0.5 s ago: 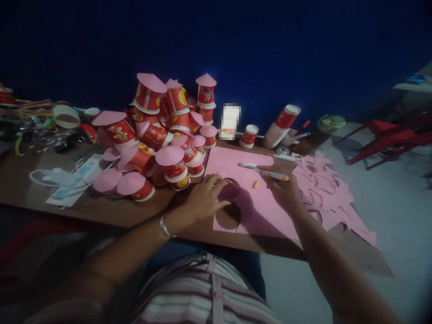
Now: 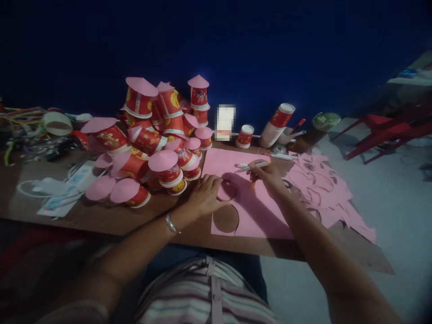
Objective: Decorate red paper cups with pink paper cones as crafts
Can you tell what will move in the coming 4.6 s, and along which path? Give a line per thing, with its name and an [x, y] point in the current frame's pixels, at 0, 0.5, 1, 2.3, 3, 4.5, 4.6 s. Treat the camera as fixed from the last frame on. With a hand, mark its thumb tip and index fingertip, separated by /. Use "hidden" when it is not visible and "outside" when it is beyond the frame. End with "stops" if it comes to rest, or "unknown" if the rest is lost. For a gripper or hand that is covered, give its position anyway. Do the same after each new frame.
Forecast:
white pen with yellow end: [254, 167] [265, 165] [274, 165] hidden hidden [242, 185] [238, 188]
yellow pen cap: [253, 185] [253, 185] [253, 185] [253, 185] [253, 185] [220, 181] [220, 181]
tape roll ring: [227, 190] [224, 188] [210, 206] [277, 165] stops
left hand: [231, 202]/[223, 182] [225, 199]/[219, 180] [208, 217]/[203, 197] [224, 192]/[226, 177] [218, 194]/[216, 180] [221, 183]/[220, 181] [221, 182]/[218, 181]
right hand: [249, 164]/[250, 167] [259, 163]/[257, 161] [268, 161]/[264, 158] [288, 162]/[284, 157] [281, 174]/[278, 165] [242, 188]/[240, 189] [241, 193]/[239, 192]

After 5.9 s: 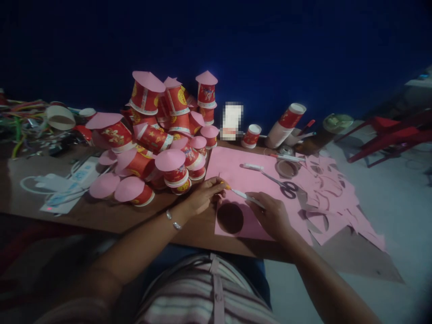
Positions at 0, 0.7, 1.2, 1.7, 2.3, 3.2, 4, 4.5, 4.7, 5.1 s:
white pen with yellow end: [246, 197] [242, 200] [241, 186] [257, 157] [262, 158] [262, 158] [262, 158] hidden hidden hidden
yellow pen cap: [226, 186] [229, 193] [231, 183] [247, 154] stops
black-handled scissors: [282, 185] [282, 185] [282, 185] [282, 185] [282, 185] [279, 182] [297, 184] [251, 224] [246, 219] [241, 208]
pink paper sheet with round hole: [253, 200] [253, 200] [253, 200] [253, 200] [253, 200] [259, 206] [265, 203] [259, 181] [260, 183] [261, 186]
left hand: [228, 185]/[224, 186] [233, 193]/[227, 194] [230, 195]/[229, 183] [224, 196]/[219, 178] [226, 195]/[222, 175] [230, 182]/[229, 175] [239, 185]/[238, 184] [233, 172]/[231, 166] [235, 175]/[232, 168] [235, 180]/[229, 169]
right hand: [248, 201]/[244, 196] [240, 198]/[234, 200] [243, 186]/[239, 185] [257, 159]/[256, 155] [258, 175]/[253, 165] [288, 187]/[281, 186] [293, 188]/[290, 175] [249, 232]/[238, 225] [241, 225]/[232, 221] [236, 213]/[229, 211]

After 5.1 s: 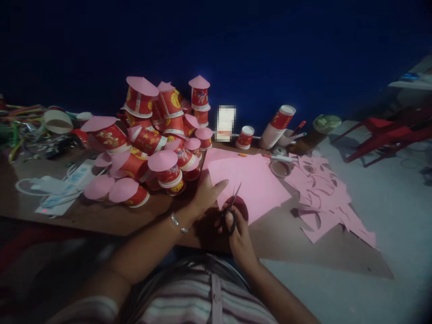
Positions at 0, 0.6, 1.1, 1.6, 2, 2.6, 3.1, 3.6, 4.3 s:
pink paper sheet with round hole: [249, 184] [249, 183] [249, 181] [247, 179] [246, 178] stops
right hand: [227, 211]/[221, 210] [227, 209]/[220, 211] [226, 210]/[221, 212] [226, 207]/[221, 210] [224, 204]/[220, 210] stops

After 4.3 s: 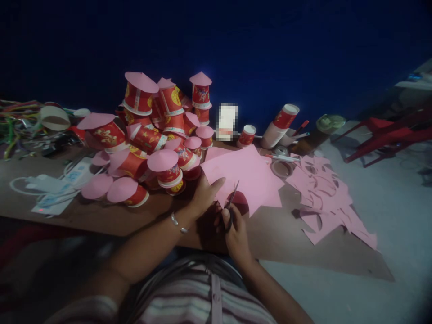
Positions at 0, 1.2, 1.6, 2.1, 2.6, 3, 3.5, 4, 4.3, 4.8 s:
black-handled scissors: [230, 204] [231, 204] [231, 205] [231, 206] [233, 206] [233, 206] [246, 231] [244, 213] [242, 212] [240, 208]
pink paper sheet with round hole: [246, 176] [245, 177] [245, 178] [246, 179] [247, 180] [248, 182] [247, 181] [250, 185] [250, 188] [251, 189]
left hand: [225, 177]/[219, 169] [223, 177]/[218, 168] [222, 177]/[216, 168] [223, 176]/[217, 169] [225, 177]/[219, 169] [224, 177]/[220, 169] [226, 177]/[222, 168] [226, 179]/[223, 171] [227, 181]/[224, 171] [229, 184]/[227, 172]
right hand: [223, 208]/[221, 215] [223, 207]/[220, 212] [225, 209]/[220, 207] [226, 209]/[220, 209] [227, 208]/[221, 207] [227, 209]/[222, 209] [242, 240]/[236, 234] [244, 216]/[236, 219] [241, 213]/[232, 215] [237, 212]/[230, 212]

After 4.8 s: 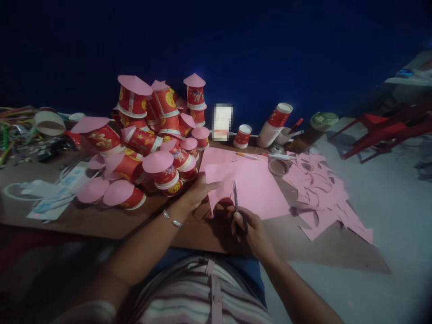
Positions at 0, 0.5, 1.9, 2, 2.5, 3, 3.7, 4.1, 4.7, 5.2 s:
pink paper sheet with round hole: [247, 188] [247, 187] [247, 190] [247, 191] [247, 192] [248, 194] [247, 197] stops
left hand: [225, 184]/[224, 172] [226, 184]/[226, 173] [224, 180]/[225, 172] [225, 181]/[225, 172] [226, 183]/[225, 173] [226, 184]/[225, 173] [225, 185]/[225, 174] [225, 185]/[225, 173] [224, 180]/[223, 180] [222, 180]/[219, 180]

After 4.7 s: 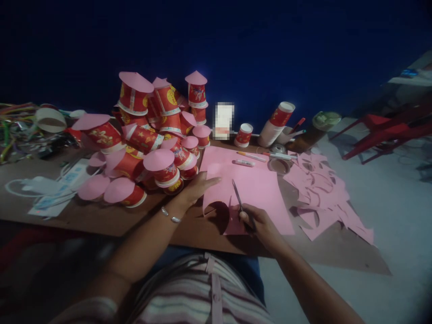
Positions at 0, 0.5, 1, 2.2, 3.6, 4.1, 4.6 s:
pink paper sheet with round hole: [248, 196] [247, 197] [247, 199] [245, 203] [243, 216] stops
left hand: [225, 179]/[223, 179] [223, 178]/[220, 179] [223, 177]/[220, 179] [226, 182]/[225, 181] [224, 186]/[218, 186] stops

